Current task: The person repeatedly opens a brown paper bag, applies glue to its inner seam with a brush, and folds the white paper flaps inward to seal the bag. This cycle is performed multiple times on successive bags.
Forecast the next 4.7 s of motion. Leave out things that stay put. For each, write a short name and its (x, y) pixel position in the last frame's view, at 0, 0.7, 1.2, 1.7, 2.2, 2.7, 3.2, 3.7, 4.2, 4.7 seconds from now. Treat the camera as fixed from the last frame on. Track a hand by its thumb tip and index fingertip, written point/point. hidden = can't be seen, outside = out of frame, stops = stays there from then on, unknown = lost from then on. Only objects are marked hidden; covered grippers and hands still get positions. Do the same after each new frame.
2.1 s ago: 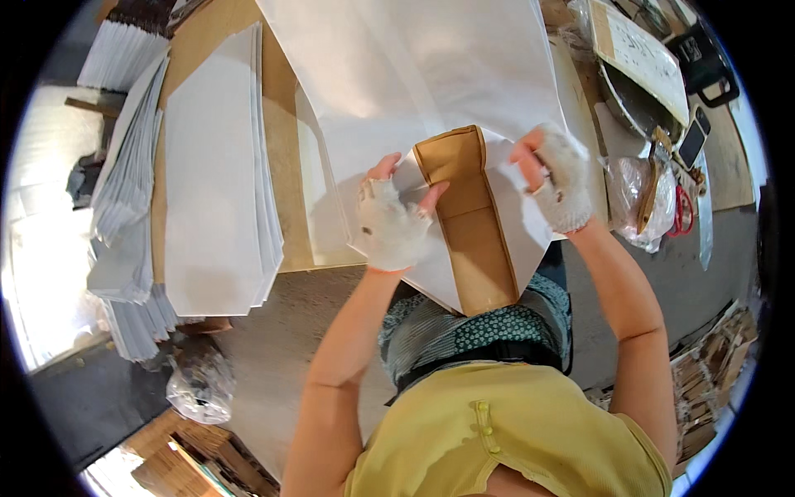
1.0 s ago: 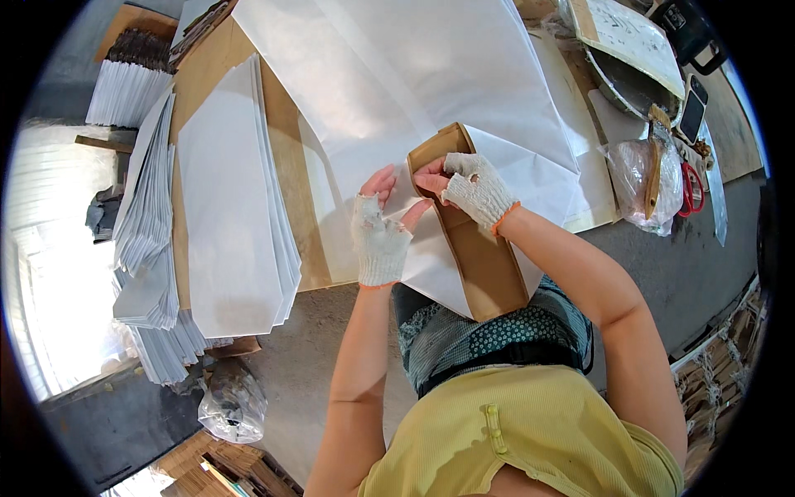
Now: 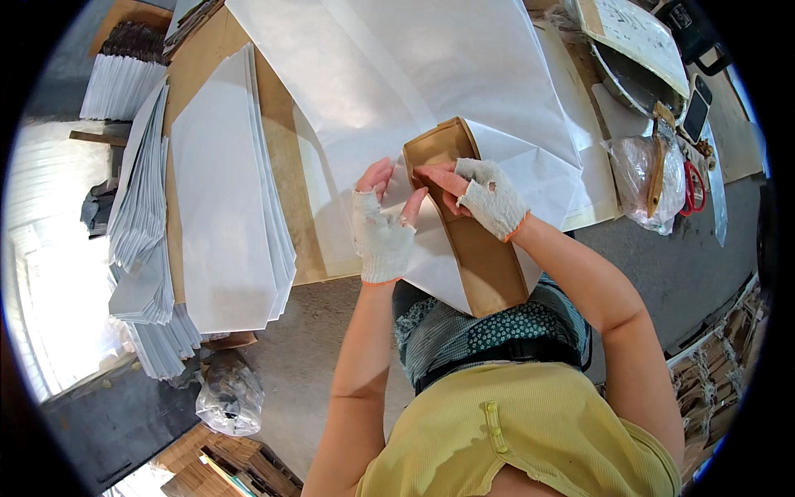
left hand: (418, 191)/(387, 161) (444, 161)/(432, 157) (450, 162)/(448, 158) (456, 152)/(450, 152) (454, 153)/(444, 150) (455, 156)/(451, 149) (441, 116)/(433, 118) (451, 131)/(448, 140) (445, 123)/(430, 131) (423, 255)/(423, 236)
right hand: (434, 176)/(425, 184) (489, 159)/(465, 136) (491, 157)/(482, 144) (507, 179)/(487, 166) (495, 174)/(497, 135) (517, 140)/(505, 130) (513, 233)/(505, 234) (492, 149)/(480, 132) (499, 203)/(494, 195) (534, 190)/(536, 182)

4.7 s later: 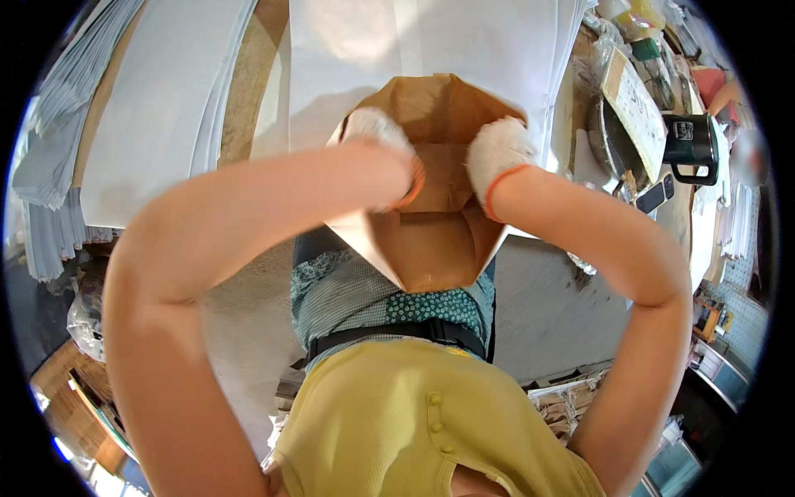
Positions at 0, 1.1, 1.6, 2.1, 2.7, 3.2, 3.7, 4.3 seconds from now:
white paper bag with brown lining: (422, 60) (435, 72) (452, 37) (453, 33) (450, 38) (445, 71) (450, 69) (450, 62)
wooden-handled glue brush: (620, 190) (620, 190) (618, 209) (639, 173) (633, 182) (525, 161) (475, 181) (567, 125)
left hand: (368, 201)/(371, 183) (396, 198)/(387, 171) (357, 209)/(359, 163) (365, 207)/(369, 167) (390, 221)/(395, 198) (412, 207)/(377, 142) (425, 135)/(409, 125) (407, 118)/(407, 106)
right hand: (494, 185)/(497, 180) (470, 212)/(483, 203) (618, 221)/(618, 206) (641, 172)/(635, 176) (656, 180)/(645, 182) (503, 171)/(505, 158) (452, 185)/(455, 180) (587, 139)/(572, 123)

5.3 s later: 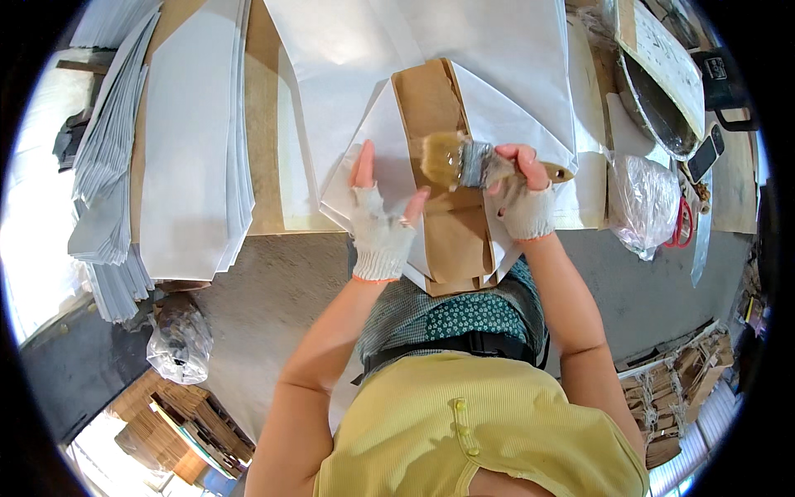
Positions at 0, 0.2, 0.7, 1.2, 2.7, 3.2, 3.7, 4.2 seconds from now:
white paper bag with brown lining: (429, 50) (428, 49) (425, 49) (423, 65) (412, 48) (402, 58) (397, 57) (417, 62)
wooden-handled glue brush: (482, 164) (495, 127) (491, 146) (493, 173) (474, 140) (452, 114) (446, 109) (436, 241)
left hand: (415, 191)/(374, 143) (400, 195)/(385, 144) (424, 209)/(437, 196) (435, 252)/(421, 213) (420, 138)/(406, 132) (424, 177)/(372, 129) (419, 168)/(370, 117) (390, 136)/(378, 85)
right hand: (528, 144)/(495, 137) (536, 121)/(504, 113) (523, 119)/(494, 125) (521, 130)/(498, 146) (513, 145)/(496, 138) (479, 137)/(459, 127) (496, 134)/(464, 115) (461, 256)/(443, 248)

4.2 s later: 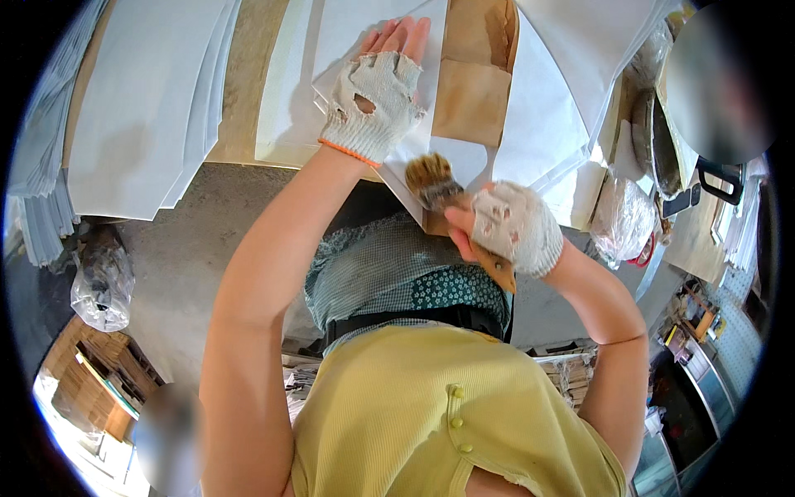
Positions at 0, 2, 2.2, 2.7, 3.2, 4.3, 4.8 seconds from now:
white paper bag with brown lining: (478, 19) (476, 0) outside (465, 11) (453, 24) (449, 52) (438, 40)
wooden-handled glue brush: (453, 209) (447, 89) (425, 63) (642, 207) (649, 210) stops
left hand: (410, 81)/(428, 24) (399, 128)/(393, 91) (396, 127)/(388, 90) (401, 113)/(385, 77) (374, 111)/(364, 91) (410, 140)/(403, 134) (482, 172)/(501, 126)
right hand: (466, 228)/(455, 217) (446, 94)/(445, 83) (439, 94)/(427, 74) (644, 217)/(649, 197) (536, 124)/(530, 95) (506, 147)/(516, 148) (498, 123)/(512, 114)

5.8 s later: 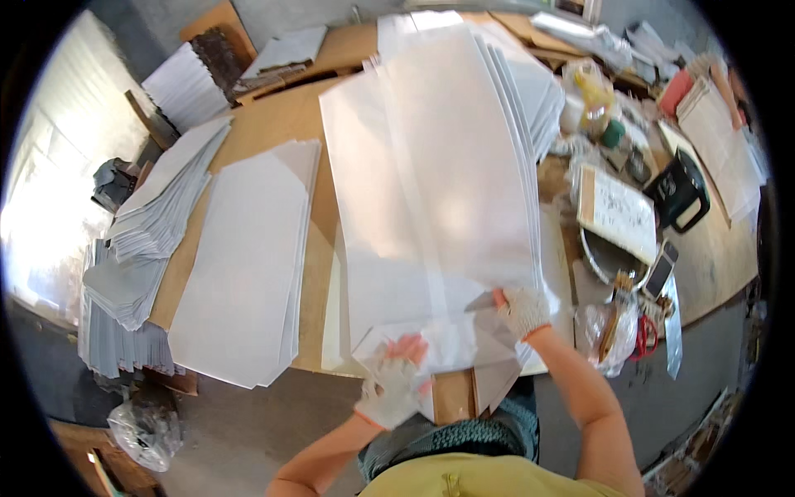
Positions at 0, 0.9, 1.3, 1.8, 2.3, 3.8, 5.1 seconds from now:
white paper bag with brown lining: (429, 205) (227, 298) (283, 271) stops
white paper bag with brown lining: hidden (433, 219) (432, 229) (435, 254) (432, 255) (439, 250) (446, 270)
left hand: (426, 377)/(423, 343) (210, 354)/(200, 354) (389, 318)/(380, 304) (429, 378)/(419, 330) (432, 316)/(407, 292) (439, 291)/(426, 295) (420, 367)/(422, 352)
right hand: (497, 294)/(506, 296) (542, 277)/(538, 262) (500, 309)/(491, 282) (477, 365)/(457, 325) (479, 315)/(484, 314) (467, 348)/(465, 342) (510, 334)/(515, 325)

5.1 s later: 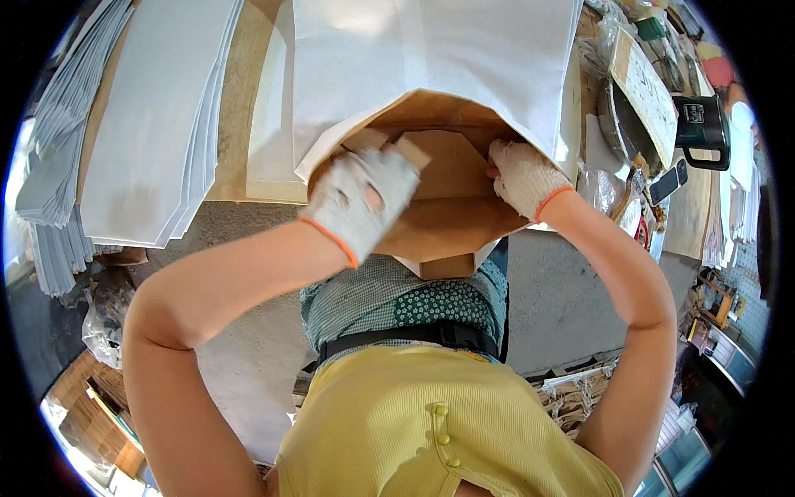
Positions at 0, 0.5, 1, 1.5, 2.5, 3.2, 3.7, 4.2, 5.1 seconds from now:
white paper bag with brown lining: (429, 68) (420, 41) outside outside (440, 21) (441, 62) (444, 57) (439, 42) (434, 39)
wooden-handled glue brush: (627, 193) (627, 193) (627, 193) (673, 188) (651, 166) (560, 167) (527, 195) (578, 90) (469, 146)
left hand: (380, 194)/(383, 174) (365, 194)/(367, 154) (368, 193)/(364, 171) (378, 207)/(375, 194) (409, 231)/(429, 199) (441, 174)/(413, 143) (424, 136)/(405, 126) (418, 115)/(417, 104) (396, 162)/(356, 114)
right hand: (501, 172)/(508, 162) (571, 178)/(558, 176) (501, 245)/(497, 243) (656, 181)/(661, 175) (660, 154)/(655, 164) (554, 168)/(560, 156) (508, 193)/(518, 192) (595, 109)/(579, 89) (499, 140)/(473, 127)

